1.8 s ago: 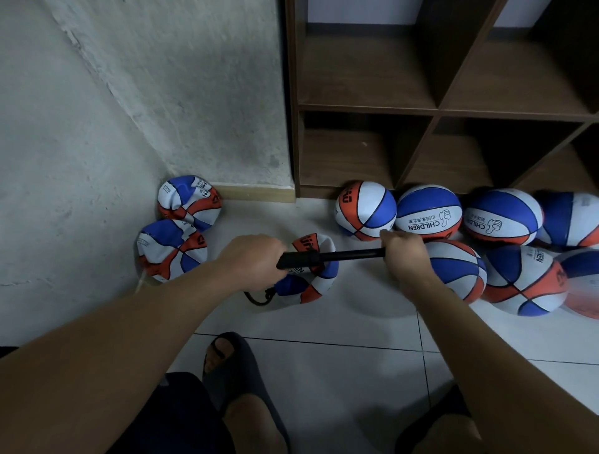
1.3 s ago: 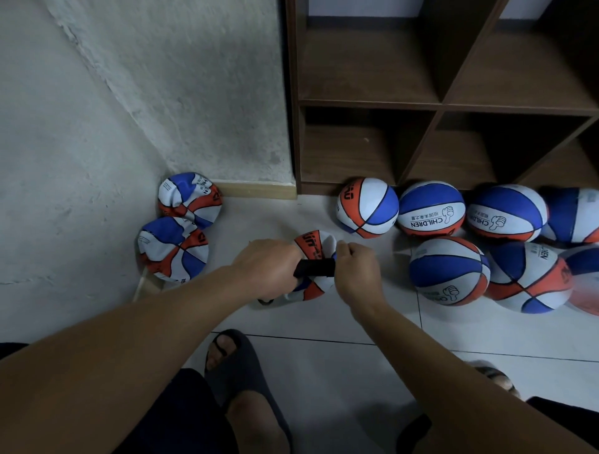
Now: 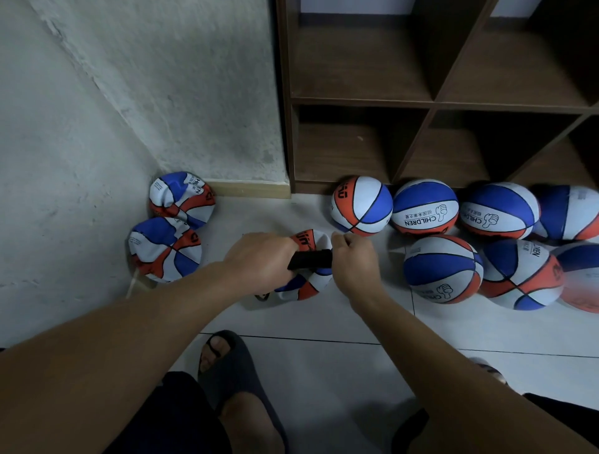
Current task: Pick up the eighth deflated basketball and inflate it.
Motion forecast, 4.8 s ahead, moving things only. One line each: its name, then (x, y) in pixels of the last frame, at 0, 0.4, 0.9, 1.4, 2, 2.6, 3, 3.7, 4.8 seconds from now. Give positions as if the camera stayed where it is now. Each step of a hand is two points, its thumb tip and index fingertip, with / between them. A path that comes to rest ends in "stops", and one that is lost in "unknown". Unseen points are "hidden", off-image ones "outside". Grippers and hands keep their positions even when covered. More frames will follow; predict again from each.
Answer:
black hand air pump: (299, 260) (291, 248) (297, 261) (295, 256) (298, 259) (292, 249) (296, 265) (291, 256) (292, 254)
left hand: (287, 267)/(282, 267) (272, 253)/(264, 256) (286, 268)/(283, 266) (285, 260)/(276, 262) (292, 268)/(284, 268) (274, 255)/(266, 260) (284, 273)/(279, 273) (270, 265)/(262, 267) (271, 261)/(262, 264)
right hand: (337, 236)/(336, 255) (377, 227)/(381, 240) (343, 236)/(338, 258) (358, 232)/(357, 253) (338, 230)/(337, 252) (379, 225)/(375, 241) (343, 240)/(340, 261) (377, 238)/(379, 248) (376, 232)/(376, 245)

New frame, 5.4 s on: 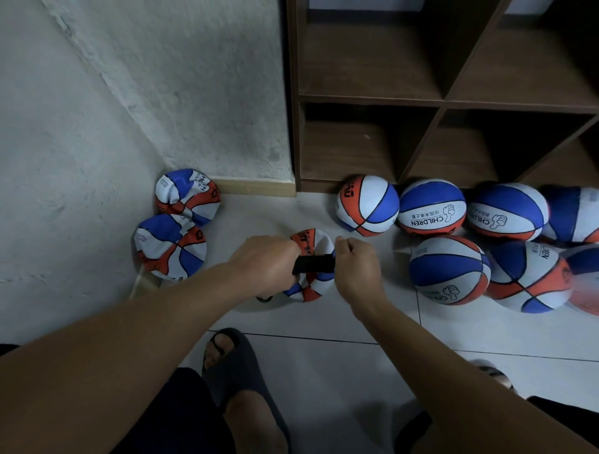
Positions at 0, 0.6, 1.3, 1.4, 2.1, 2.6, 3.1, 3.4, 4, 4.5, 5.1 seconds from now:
left hand: (290, 275)/(286, 272) (278, 262)/(270, 266) (288, 268)/(283, 272) (284, 263)/(278, 268) (286, 272)/(281, 275) (276, 261)/(268, 265) (286, 275)/(281, 276) (286, 275)/(278, 276) (278, 271)/(271, 273) (286, 276)/(279, 277) (279, 267)/(272, 268)
right hand: (342, 237)/(337, 259) (382, 227)/(381, 242) (341, 237)/(339, 260) (354, 235)/(353, 253) (341, 243)/(334, 263) (373, 234)/(374, 249) (348, 244)/(343, 265) (338, 247)/(332, 268) (355, 250)/(354, 265) (336, 251)/(332, 267) (357, 244)/(353, 261)

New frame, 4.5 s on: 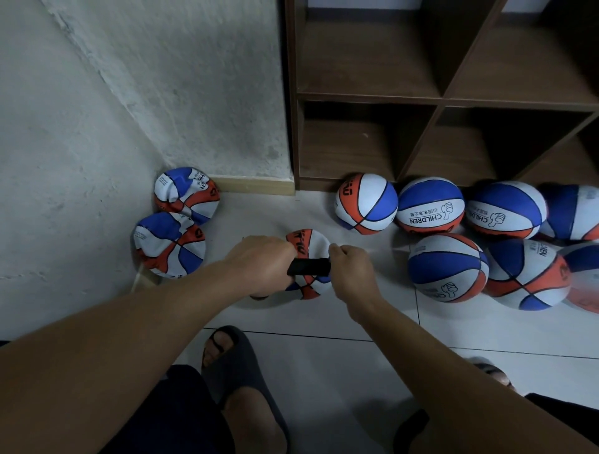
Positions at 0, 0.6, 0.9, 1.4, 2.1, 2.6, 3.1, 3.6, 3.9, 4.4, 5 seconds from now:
black hand air pump: (299, 267) (296, 260) (300, 264) (291, 255) (298, 264) (301, 256) (301, 262) (298, 252) (300, 256) stops
left hand: (285, 273)/(278, 274) (278, 265)/(271, 266) (286, 269)/(279, 271) (269, 260)/(262, 262) (284, 268)/(279, 270) (278, 264)/(272, 265) (288, 268)/(281, 268) (277, 260)/(270, 262) (283, 262)/(276, 263) (285, 267)/(278, 270) (283, 264)/(277, 269)
right hand: (335, 248)/(331, 265) (355, 241)/(351, 258) (335, 243)/(333, 261) (374, 242)/(372, 253) (334, 243)/(332, 261) (373, 241)/(374, 246) (336, 239)/(335, 257) (375, 232)/(372, 238) (358, 236)/(354, 246) (334, 243)/(336, 259) (370, 241)/(365, 247)

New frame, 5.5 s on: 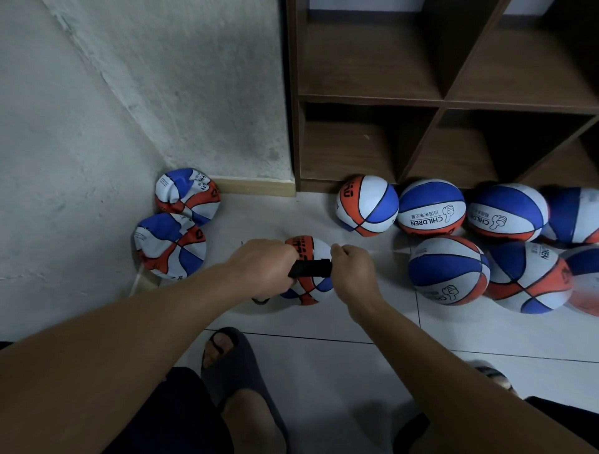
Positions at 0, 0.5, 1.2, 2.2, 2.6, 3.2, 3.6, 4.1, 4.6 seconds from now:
left hand: (287, 273)/(281, 275) (275, 267)/(267, 272) (283, 276)/(278, 277) (289, 266)/(282, 269) (279, 264)/(272, 268) (287, 272)/(282, 272) (289, 270)/(282, 273) (283, 267)/(276, 271) (287, 270)/(281, 274)
right hand: (339, 247)/(337, 266) (378, 248)/(380, 250) (335, 257)/(334, 271) (335, 238)/(335, 259) (363, 242)/(362, 256) (336, 247)/(339, 267) (337, 242)/(339, 264) (358, 241)/(354, 260) (334, 243)/(336, 267)

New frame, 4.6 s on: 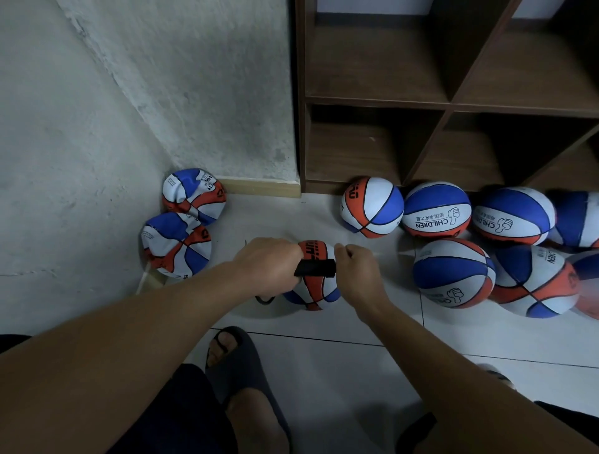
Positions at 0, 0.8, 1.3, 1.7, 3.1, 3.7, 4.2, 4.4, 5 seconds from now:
black hand air pump: (305, 268) (305, 265) (306, 264) (306, 261) (306, 262) (300, 256) (304, 258) (305, 262) (299, 256)
left hand: (292, 270)/(286, 274) (290, 268)/(283, 272) (291, 265)/(283, 268) (287, 262)/(279, 265) (295, 267)/(285, 270) (286, 264)/(274, 268) (290, 265)/(280, 269) (296, 268)/(286, 271) (284, 264)/(275, 268)
right hand: (340, 244)/(341, 268) (345, 241)/(346, 262) (352, 244)/(353, 264) (376, 245)/(376, 257) (353, 237)/(351, 256) (367, 232)/(369, 248) (355, 236)/(355, 250) (340, 240)/(342, 256) (358, 234)/(359, 244)

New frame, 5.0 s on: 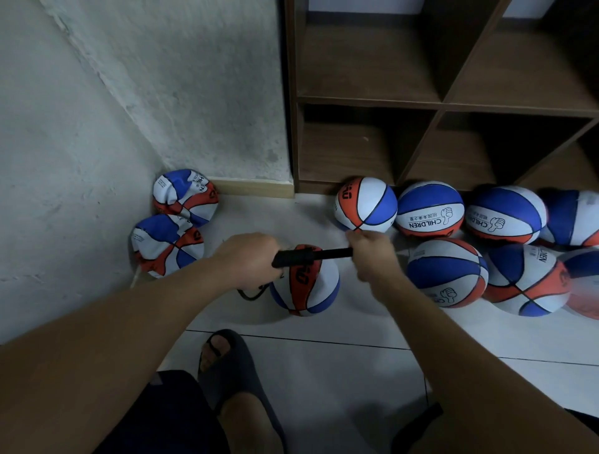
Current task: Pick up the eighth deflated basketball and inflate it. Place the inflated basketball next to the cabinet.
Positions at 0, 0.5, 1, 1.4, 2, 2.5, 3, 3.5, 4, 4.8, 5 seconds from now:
black hand air pump: (291, 257) (294, 260) (298, 264) (292, 254) (295, 255) (256, 237) (267, 243) (307, 250) (307, 254) (151, 148) (135, 156)
red, white and blue basketball: (305, 280) (305, 280) (305, 280) (305, 280) (305, 280) (305, 280) (330, 283) (340, 279) (343, 278) (282, 216) (270, 198)
left hand: (277, 266)/(267, 270) (280, 268)/(270, 272) (285, 272)/(276, 275) (274, 267)/(265, 270) (288, 265)/(280, 267) (255, 254)/(245, 257) (274, 260)/(262, 264) (313, 276)/(314, 265) (315, 271)/(306, 276) (170, 187)/(148, 187) (153, 193)/(133, 190)
right hand: (350, 235)/(352, 245) (353, 238)/(352, 247) (333, 243)/(337, 259) (372, 229)/(378, 238) (326, 223)/(327, 242) (291, 260)/(286, 255) (318, 291)/(344, 254) (320, 312)/(343, 248) (317, 308)/(343, 248) (269, 253)/(293, 192) (268, 231)/(284, 177)

